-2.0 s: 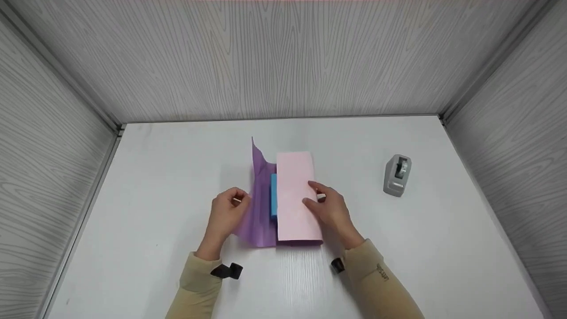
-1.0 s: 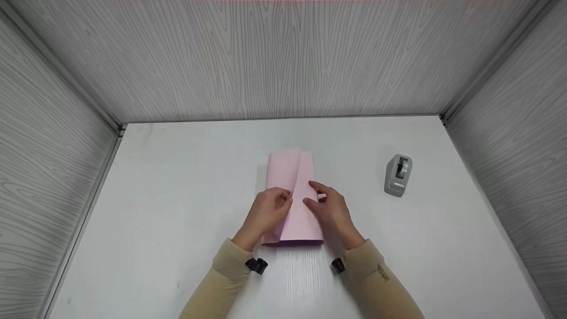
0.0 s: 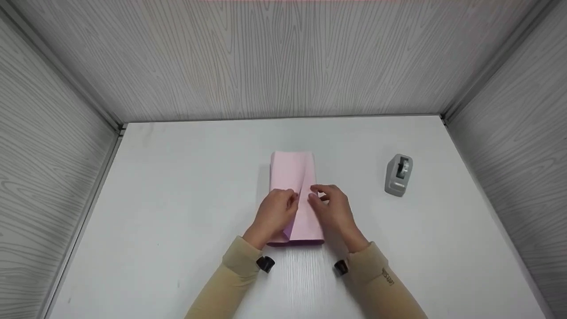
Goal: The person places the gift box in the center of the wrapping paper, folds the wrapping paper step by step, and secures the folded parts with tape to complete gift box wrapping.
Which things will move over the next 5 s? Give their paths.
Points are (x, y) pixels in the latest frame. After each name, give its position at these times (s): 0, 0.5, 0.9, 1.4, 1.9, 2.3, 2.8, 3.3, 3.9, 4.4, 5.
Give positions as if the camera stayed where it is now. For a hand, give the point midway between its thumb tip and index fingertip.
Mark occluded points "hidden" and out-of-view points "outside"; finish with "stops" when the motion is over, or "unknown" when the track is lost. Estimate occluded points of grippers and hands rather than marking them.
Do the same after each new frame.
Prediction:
left hand: (293, 196) (295, 191) (298, 192) (297, 194) (283, 189) (289, 193) (291, 197) (292, 202) (286, 193) stops

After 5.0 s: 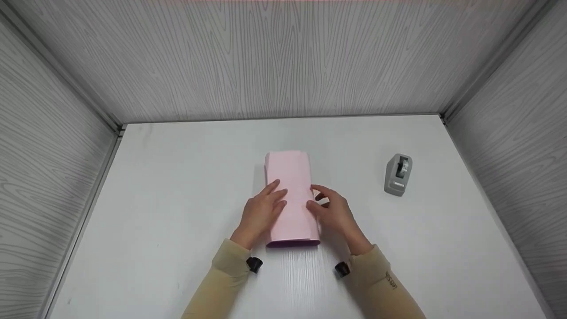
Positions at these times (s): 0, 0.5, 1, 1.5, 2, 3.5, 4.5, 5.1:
right hand: (306, 190) (356, 181) (400, 177) (399, 179) (400, 177) (401, 177) (394, 188) (394, 190)

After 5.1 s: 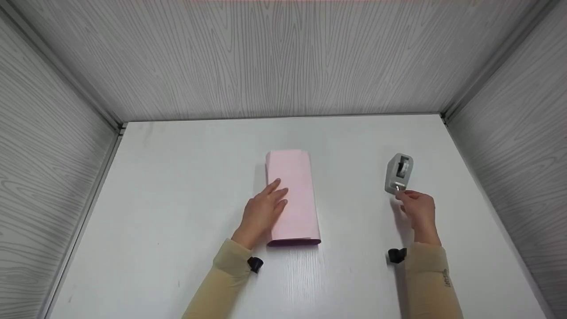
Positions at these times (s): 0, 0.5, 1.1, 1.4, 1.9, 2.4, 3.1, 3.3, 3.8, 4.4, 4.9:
piece of clear tape: (398, 190) (396, 190) (398, 193) (383, 199) (346, 216) (313, 197) stops
right hand: (395, 190) (395, 191) (397, 193) (377, 191) (336, 199) (314, 196) (306, 193) (305, 194) (306, 195) (308, 196) (312, 197)

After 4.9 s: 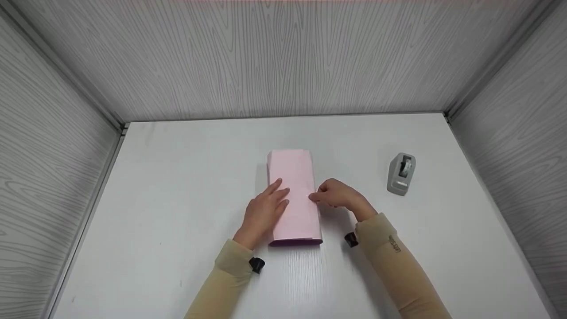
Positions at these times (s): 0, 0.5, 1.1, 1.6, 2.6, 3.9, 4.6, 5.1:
pink and purple wrapping paper: (293, 195) (293, 195) (294, 195) (294, 195) (293, 194) (295, 177) stops
left hand: (285, 191) (285, 191) (285, 191) (285, 191) (278, 201) (278, 187) stops
right hand: (313, 197) (311, 197) (312, 199) (318, 202) (305, 195) (307, 181) stops

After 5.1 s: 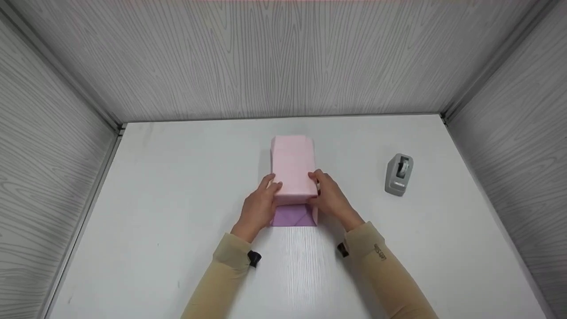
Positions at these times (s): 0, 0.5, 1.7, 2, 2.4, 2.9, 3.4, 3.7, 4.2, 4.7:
right hand: (304, 185) (304, 185) (312, 197) (313, 199) (313, 201) (313, 205) (316, 210) (316, 214) (313, 198) (312, 203)

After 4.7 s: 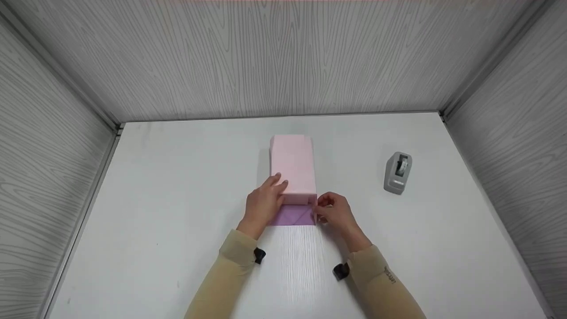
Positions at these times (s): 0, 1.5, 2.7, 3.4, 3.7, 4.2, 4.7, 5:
right hand: (312, 202) (302, 208) (294, 230) (302, 215) (303, 215) (294, 232) (295, 218) (305, 196)

